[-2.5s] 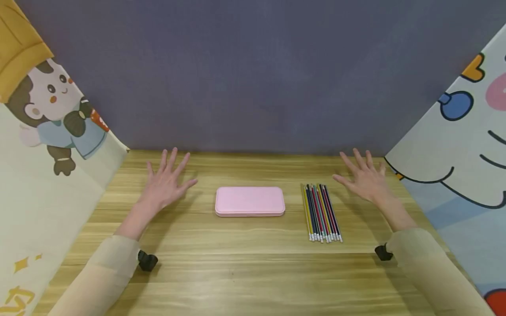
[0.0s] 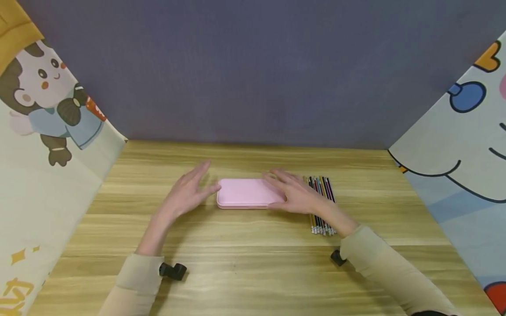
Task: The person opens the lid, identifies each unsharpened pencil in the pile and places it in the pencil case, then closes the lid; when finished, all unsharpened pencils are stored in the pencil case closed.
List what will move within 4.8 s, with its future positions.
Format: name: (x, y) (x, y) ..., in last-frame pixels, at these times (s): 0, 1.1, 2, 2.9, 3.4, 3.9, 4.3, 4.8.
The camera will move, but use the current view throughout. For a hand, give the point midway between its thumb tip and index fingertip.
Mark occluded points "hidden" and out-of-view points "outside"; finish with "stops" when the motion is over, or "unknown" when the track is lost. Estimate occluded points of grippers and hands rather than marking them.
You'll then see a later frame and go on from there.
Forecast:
left hand: (215, 172) (223, 195) (229, 195) stops

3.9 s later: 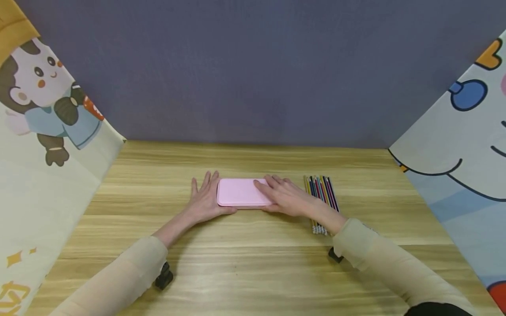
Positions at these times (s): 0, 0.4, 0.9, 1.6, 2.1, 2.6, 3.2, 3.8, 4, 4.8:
pink pencil case: (251, 193) (251, 193) (251, 193) (250, 193) (250, 192) (250, 193) (250, 193) (253, 191) (253, 187) (255, 181)
right hand: (260, 196) (260, 196) (260, 196) (254, 195) (253, 195) (253, 196) (254, 193) (258, 179) (262, 174) (274, 156)

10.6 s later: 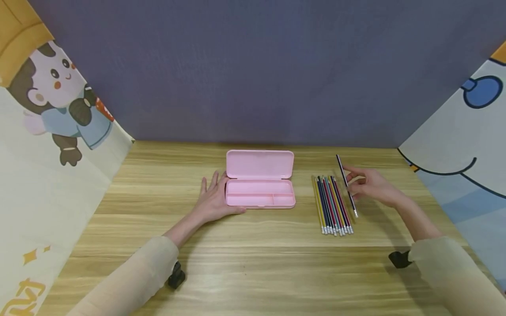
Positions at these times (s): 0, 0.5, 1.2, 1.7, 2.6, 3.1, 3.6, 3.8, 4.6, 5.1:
dark striped unsharpened pencil: (347, 185) (334, 171) (309, 156) (287, 155) (266, 175) (261, 181) (259, 188) stops
right hand: (349, 176) (337, 163) (311, 150) (287, 151) (265, 171) (262, 180) (259, 188) (260, 189) (263, 187) (269, 183)

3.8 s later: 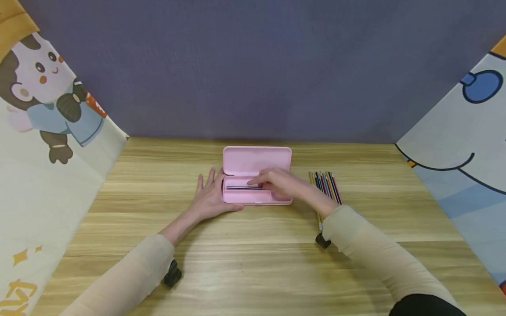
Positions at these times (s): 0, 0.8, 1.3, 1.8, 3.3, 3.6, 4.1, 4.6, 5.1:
right hand: (257, 186) (260, 185) (266, 180) (283, 173) (343, 183) (344, 186) (344, 189) stops

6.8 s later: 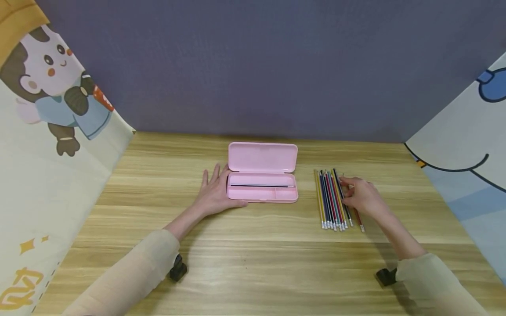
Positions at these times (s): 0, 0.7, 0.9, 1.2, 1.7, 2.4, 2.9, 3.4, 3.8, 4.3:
dark striped unsharpened pencil: (343, 197) (343, 196) (345, 197) (345, 192) (344, 179) (331, 154) (317, 144) (298, 145) (280, 152) (269, 166)
right hand: (345, 190) (346, 190) (347, 190) (348, 187) (348, 174) (336, 149) (321, 140) (301, 143) (283, 151) (271, 165)

